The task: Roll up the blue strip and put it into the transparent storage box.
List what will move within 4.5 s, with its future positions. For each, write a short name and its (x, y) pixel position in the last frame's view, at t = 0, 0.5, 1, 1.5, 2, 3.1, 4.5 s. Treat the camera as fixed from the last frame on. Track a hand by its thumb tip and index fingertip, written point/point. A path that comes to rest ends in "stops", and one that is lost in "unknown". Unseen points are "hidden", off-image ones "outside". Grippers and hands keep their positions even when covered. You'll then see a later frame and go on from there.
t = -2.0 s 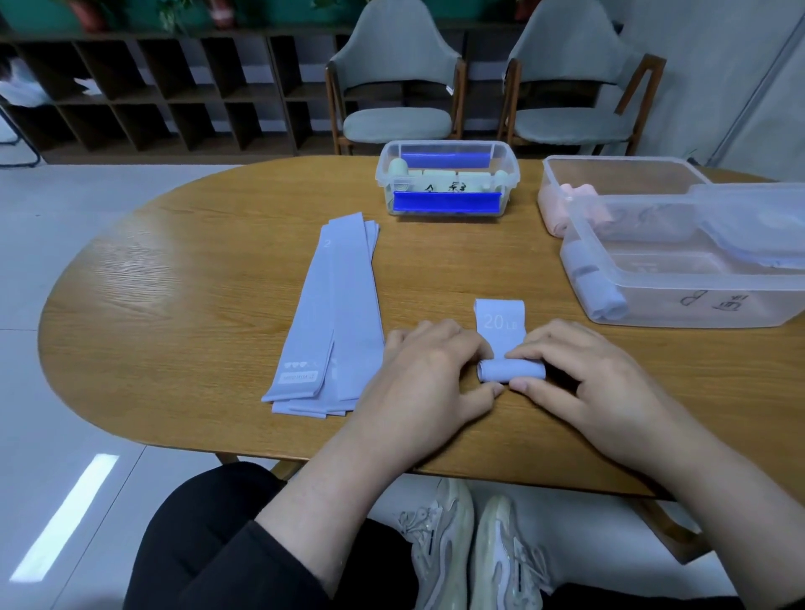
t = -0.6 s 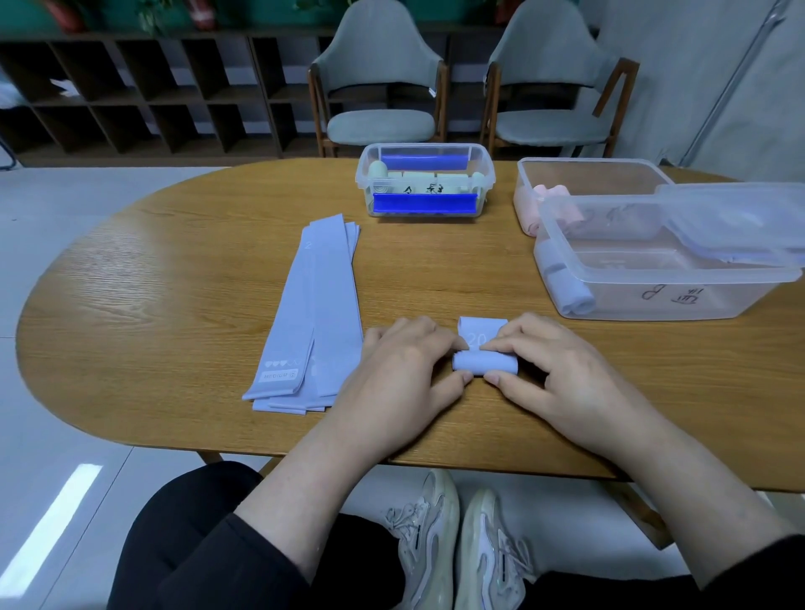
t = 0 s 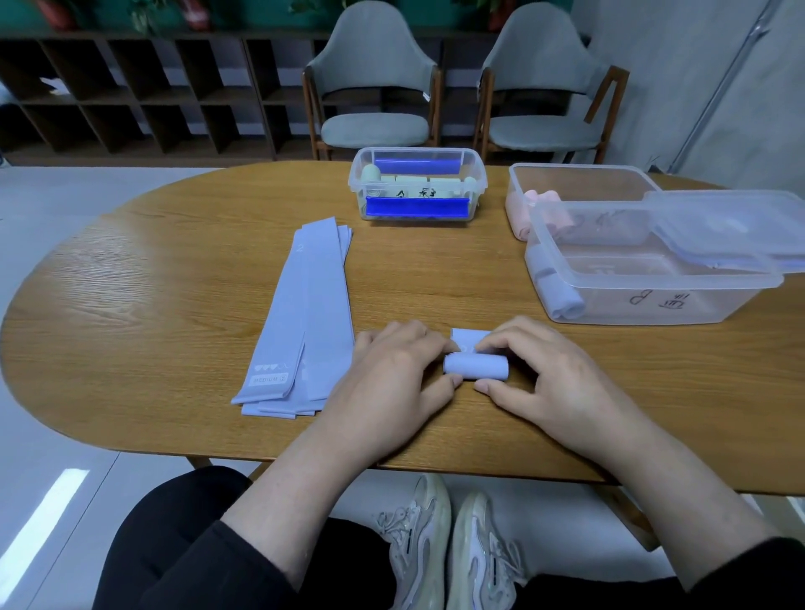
blue resistance band: (475, 363) (476, 364) (477, 357) (476, 344) (497, 332) (594, 265) hidden
left hand: (460, 369)/(461, 351) (461, 372)/(460, 350) (459, 354)/(462, 339) (464, 348)/(462, 327) (490, 340)/(494, 310) (543, 224)/(543, 201) (477, 194)/(491, 201)
right hand: (479, 383)/(478, 359) (480, 383)/(479, 360) (484, 361)/(474, 347) (477, 360)/(472, 335) (484, 353)/(482, 329) (591, 273)/(619, 263) (520, 191)/(526, 220)

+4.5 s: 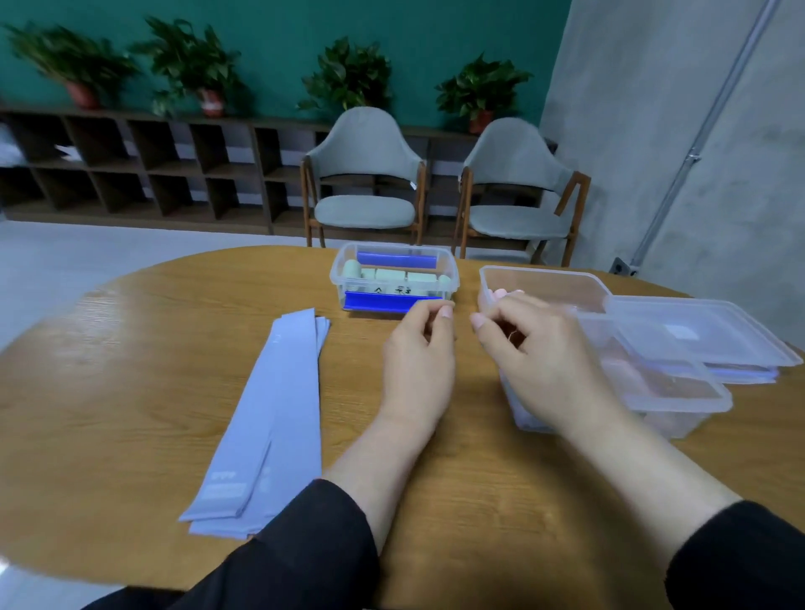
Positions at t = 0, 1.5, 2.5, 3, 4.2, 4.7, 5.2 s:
blue resistance band: hidden (567, 418) (567, 418) hidden (554, 394) (573, 398) (464, 315)
blue resistance band: (260, 415) (295, 436) (405, 358) (335, 309) (333, 465) stops
blue resistance band: hidden hidden (392, 403) (326, 388) (353, 499) stops
left hand: (443, 309)/(457, 315) (290, 380)/(285, 394) (392, 329)/(386, 353) (320, 282)/(350, 265) (450, 402)/(446, 383) (452, 399)/(450, 384) (414, 311)/(429, 335)
right hand: (479, 316)/(485, 343) (297, 454)/(297, 478) (417, 339)/(410, 331) (395, 256)/(392, 250) (565, 388)/(570, 389) (567, 396)/(598, 392) (486, 314)/(496, 308)

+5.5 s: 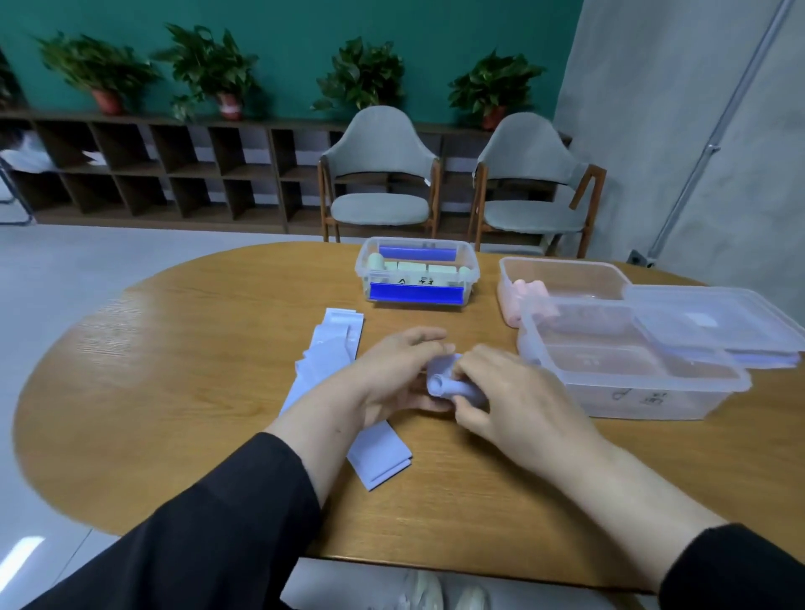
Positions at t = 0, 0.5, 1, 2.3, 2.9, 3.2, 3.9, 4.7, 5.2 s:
blue resistance band: (450, 381) (439, 416) (437, 405) (523, 335) (581, 365) (573, 369) (571, 380) (583, 383) (583, 383)
left hand: (453, 351)/(452, 338) (436, 391)/(437, 387) (441, 385)/(436, 392) (512, 327)/(525, 304) (533, 366)/(532, 325) (545, 374)/(543, 338) (545, 373)/(544, 336) (312, 324)/(325, 314) (384, 383)/(381, 394)
right hand: (461, 403)/(465, 388) (442, 431)/(436, 414) (440, 404)/(437, 398) (525, 337)/(514, 328) (589, 366)/(602, 356) (578, 369)/(593, 365) (568, 373)/(595, 377) (397, 474)/(388, 450) (398, 426)/(398, 436)

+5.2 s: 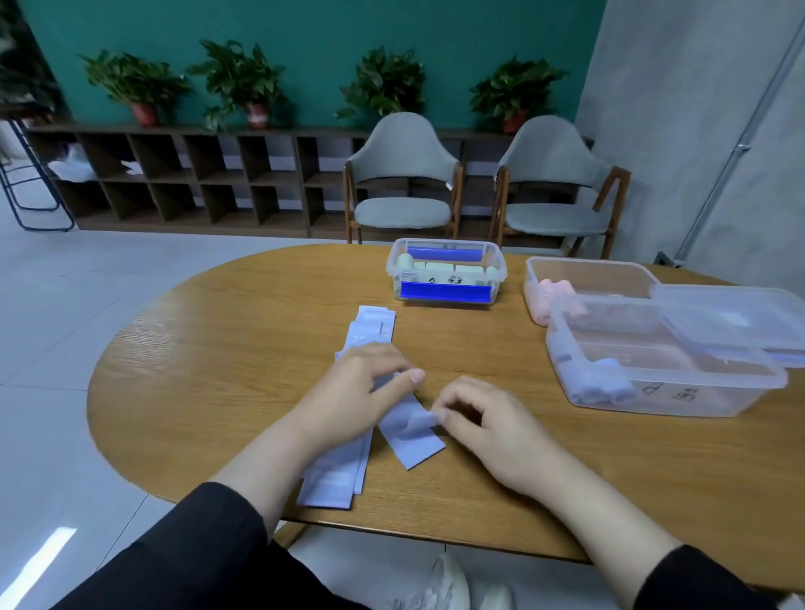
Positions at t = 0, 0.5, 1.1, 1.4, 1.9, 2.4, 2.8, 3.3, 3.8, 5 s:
blue resistance band: (407, 421) (497, 265) (503, 384) (508, 395) (507, 392) (516, 390) (513, 395) (511, 400) (515, 398) (518, 376)
left hand: (424, 372)/(419, 383) (475, 204)/(488, 228) (458, 335)/(454, 349) (479, 385)/(480, 381) (481, 397)/(482, 397) (512, 464)/(499, 458) (506, 467)/(501, 461) (503, 461)/(497, 464) (505, 463)/(498, 452) (503, 440)/(496, 425)
right hand: (436, 413)/(436, 423) (465, 330)/(463, 329) (504, 411)/(509, 376) (500, 430)/(491, 404) (515, 471)/(523, 477) (523, 479)/(527, 483) (522, 469)/(523, 475) (519, 465)/(519, 468) (519, 466)/(517, 460) (515, 435)/(509, 435)

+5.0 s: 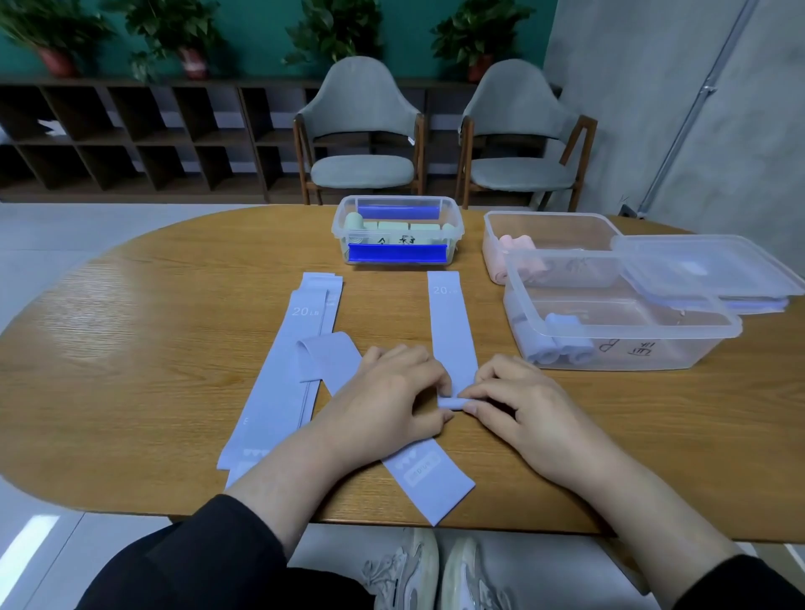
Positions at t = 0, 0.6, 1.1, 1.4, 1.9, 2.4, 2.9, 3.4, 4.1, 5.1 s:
blue resistance band: (452, 345) (454, 346) (455, 352) (455, 355) (456, 359) (457, 361) (459, 363) (461, 368) (461, 376) (458, 387)

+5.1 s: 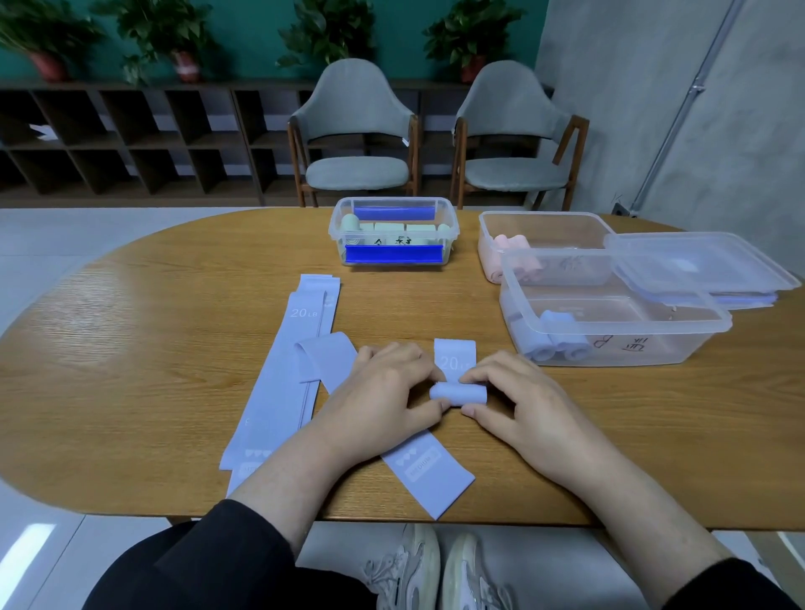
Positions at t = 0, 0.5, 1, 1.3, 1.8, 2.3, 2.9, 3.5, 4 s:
blue resistance band: (457, 385) (455, 386) (456, 389) (454, 389) (457, 377) (455, 365) (460, 359) (565, 289) (558, 277)
left hand: (448, 398)/(446, 387) (450, 400)/(443, 385) (450, 396)/(445, 382) (449, 391)/(447, 379) (449, 359)/(445, 361) (448, 369)/(450, 352) (454, 355)/(459, 334) (522, 271)/(539, 275) (501, 268)/(509, 265)
right hand: (464, 408)/(462, 389) (464, 401)/(460, 390) (464, 410)/(463, 383) (464, 401)/(460, 381) (461, 379)/(458, 371) (459, 380)/(457, 362) (457, 370)/(453, 352) (558, 291)/(555, 291) (560, 280)/(573, 280)

